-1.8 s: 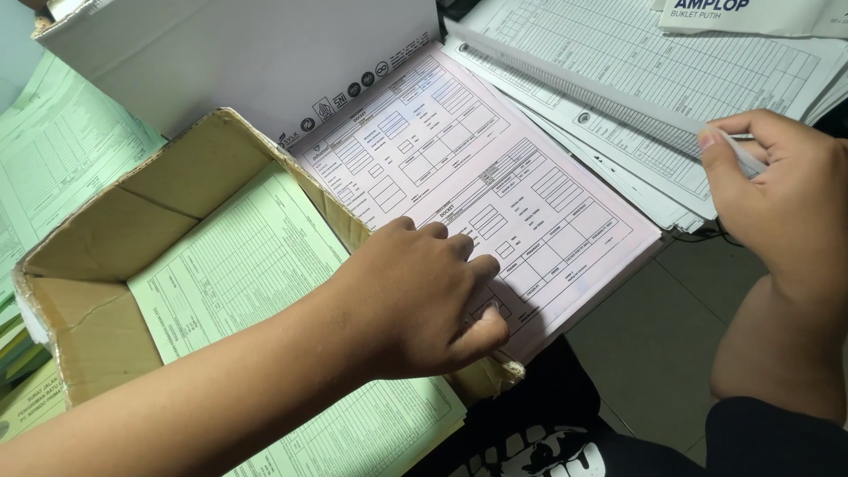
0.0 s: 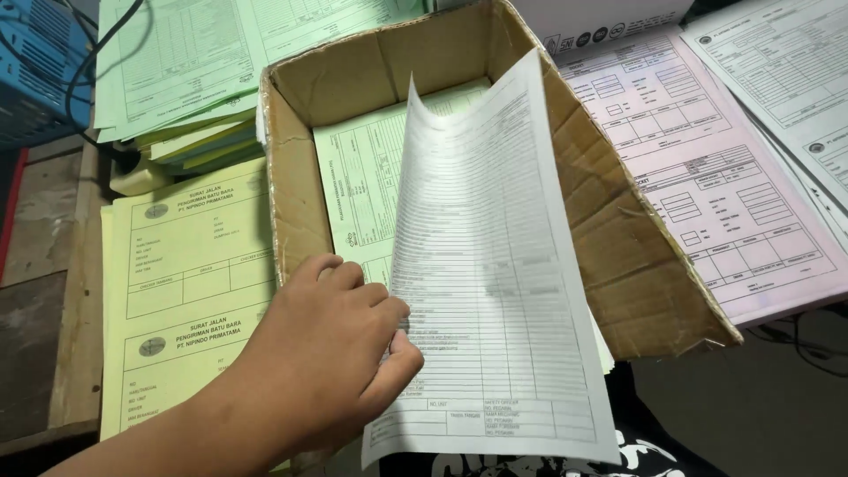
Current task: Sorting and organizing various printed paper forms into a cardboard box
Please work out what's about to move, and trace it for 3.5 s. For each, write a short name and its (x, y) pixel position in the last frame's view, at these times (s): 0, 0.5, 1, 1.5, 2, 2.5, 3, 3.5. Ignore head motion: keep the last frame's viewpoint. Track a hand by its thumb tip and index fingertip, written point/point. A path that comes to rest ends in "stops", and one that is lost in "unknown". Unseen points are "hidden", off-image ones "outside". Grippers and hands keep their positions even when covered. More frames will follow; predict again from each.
white checklist form: (484, 272) (446, 273) (444, 261) (434, 250) (429, 236) (421, 235) (415, 226) (413, 227)
left hand: (402, 340)/(379, 344) (453, 412)/(426, 301) (432, 424)/(467, 328) (422, 435)/(442, 304) (417, 416)/(439, 306) (424, 407)/(426, 306) (454, 380)/(433, 307) (454, 374)/(427, 315)

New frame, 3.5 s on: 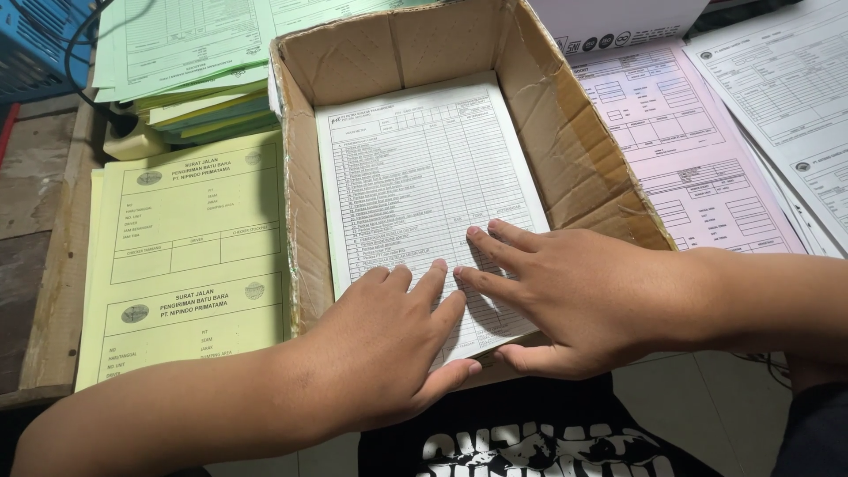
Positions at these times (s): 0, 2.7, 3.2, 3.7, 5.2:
white checklist form: (432, 212) (449, 221) stops
pink docket form: (682, 162) (682, 162) (682, 162) (682, 162) outside
left hand: (471, 358)/(444, 300) (444, 419)/(458, 298) (446, 416)/(460, 298) (562, 342)/(609, 235) (820, 277)/outside

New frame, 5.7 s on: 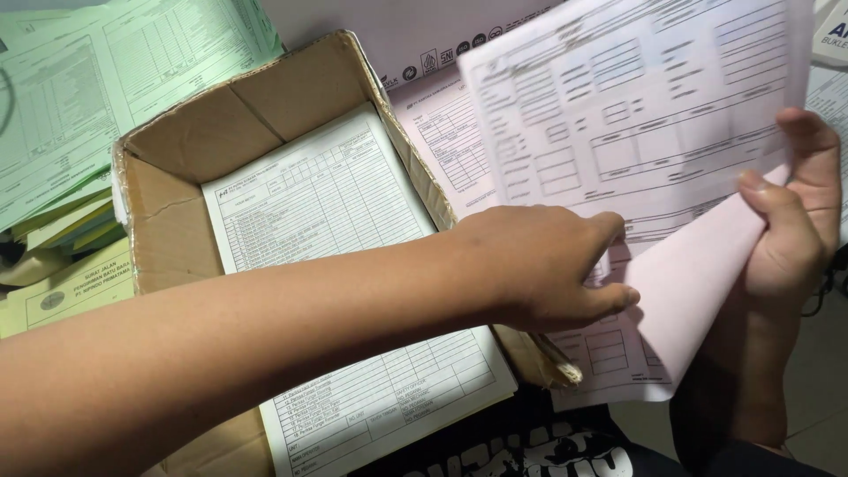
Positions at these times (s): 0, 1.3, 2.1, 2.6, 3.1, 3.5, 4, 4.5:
pink docket form: (643, 199) (564, 115) (305, 296) (296, 293) (300, 286) (290, 285) (297, 281) (303, 275)
pink form with blue lines: (444, 133) (444, 133) (444, 133) (444, 133) (444, 133) (444, 133) (462, 199) (546, 172)
left hand: (633, 300)/(599, 271) (421, 375)/(428, 165) (288, 404)/(211, 410) (240, 368)/(171, 409) (294, 437)/(195, 360) outside/(244, 360) (305, 468)/(301, 393) (306, 465)/(306, 381)
right hand: (750, 201)/(778, 117) (714, 227)/(703, 178) (419, 281)/(414, 272) (429, 394)/(383, 299) (472, 410)/(360, 319) (463, 421)/(328, 326) (474, 291)/(417, 195) (583, 264)/(539, 203)

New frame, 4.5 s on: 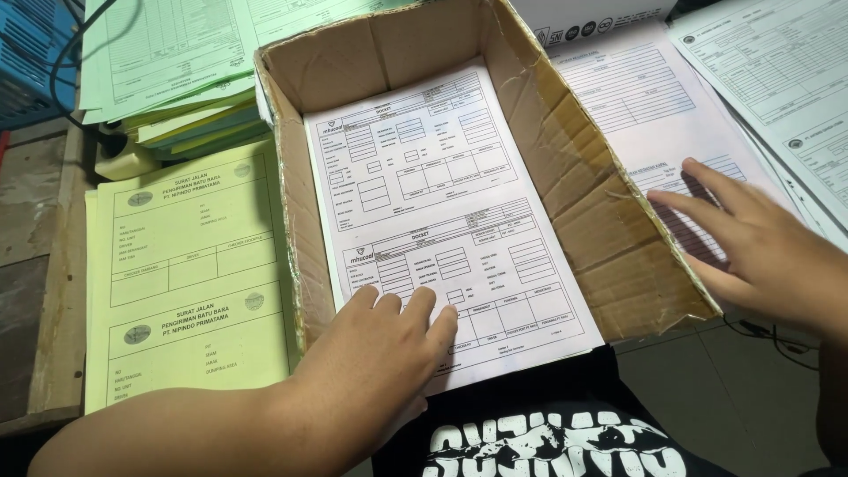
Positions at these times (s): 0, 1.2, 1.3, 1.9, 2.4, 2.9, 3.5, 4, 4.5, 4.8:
pink docket form: (437, 215) (423, 215) (420, 216) (413, 218) (415, 215) (414, 224) (426, 244) stops
yellow Surat Jalan form: (192, 294) (192, 294) (192, 294) (192, 294) (192, 294) (192, 294) (192, 294) (200, 330) (196, 335) (172, 342)
pink form with blue lines: (676, 159) (592, 156) stops
left hand: (415, 392)/(425, 314) (414, 389)/(404, 343) (411, 389)/(401, 340) (407, 399)/(380, 356) (420, 390)/(400, 333) (419, 376)/(400, 349) (268, 397)/(237, 337) (276, 446)/(225, 355) (236, 426)/(223, 360) (138, 445)/(163, 374)
right hand: (689, 256)/(654, 192) (551, 362)/(536, 300) (552, 374)/(532, 302) (520, 365)/(531, 299) (519, 332)/(506, 333) (503, 328)/(466, 321) (391, 320)/(298, 328) (263, 330)/(293, 308) (272, 311)/(250, 280) (290, 294)/(219, 267)

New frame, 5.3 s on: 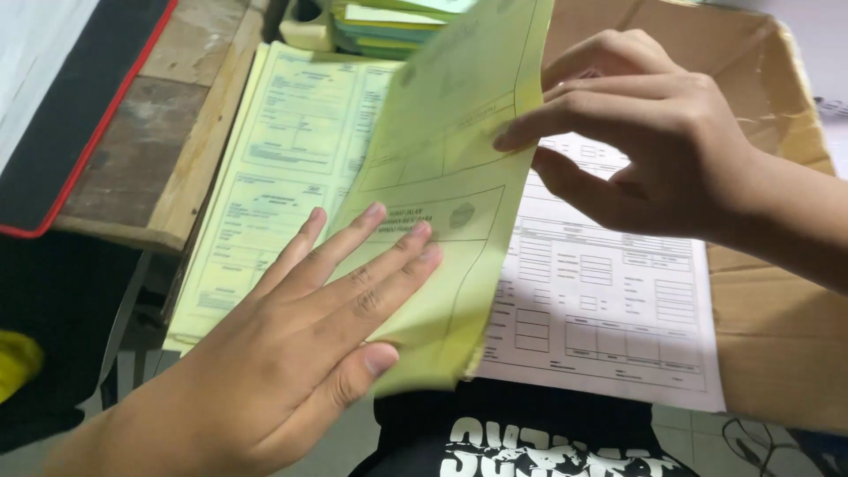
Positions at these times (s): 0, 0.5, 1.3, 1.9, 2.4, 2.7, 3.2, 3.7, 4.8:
yellow Surat Jalan form: (437, 205) (604, 191) (646, 221) (639, 225) (641, 222) (646, 221) (670, 248) stops
left hand: (382, 354)/(434, 258) (536, 366)/(613, 292) (538, 369)/(611, 317) (534, 370)/(583, 330) (539, 377)/(590, 336) (533, 372)/(589, 331) (699, 276)/(730, 252) (488, 7)/outside outside
right hand: (539, 145)/(521, 138) (692, 160)/(691, 162) (771, 191)/(774, 213) (711, 428)/(713, 358) (717, 416)/(688, 361) (710, 417)/(687, 345) (747, 113)/(765, 37) outside outside

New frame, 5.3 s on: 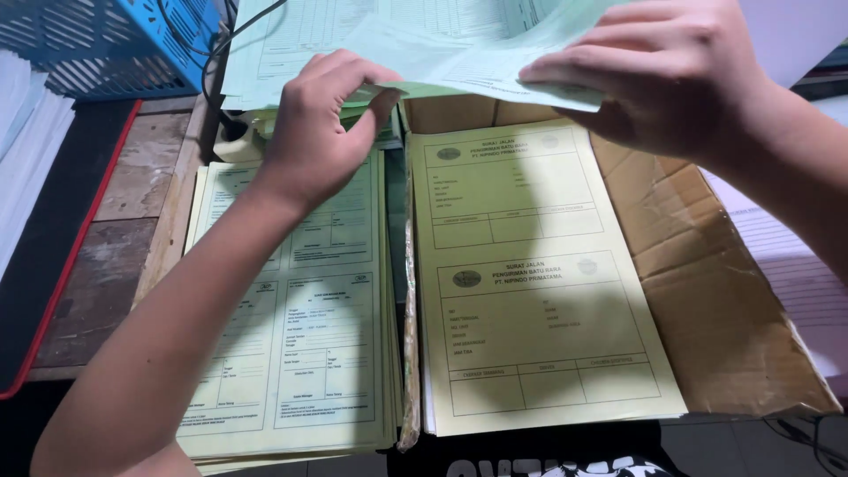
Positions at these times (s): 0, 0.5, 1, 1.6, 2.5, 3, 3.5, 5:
light green form: (470, 60) (557, 152) (546, 248) (520, 237) (519, 245) (520, 239) (524, 247) (524, 247)
pink form with blue lines: (788, 245) (788, 245) (788, 245) (788, 245) (788, 245) (788, 245) outside outside
left hand: (387, 96)/(399, 90) (461, 165)/(474, 149) (540, 317)/(541, 312) (417, 296)/(431, 275) (479, 384)/(480, 376) (480, 407)/(484, 368) (558, 403)/(561, 328) outside/(830, 266)
right hand: (542, 85)/(536, 71) (751, 206)/(684, 177) (685, 330)/(629, 297) (678, 349)/(622, 317) (644, 409)/(597, 345) (641, 442)/(604, 330) (839, 298)/outside outside

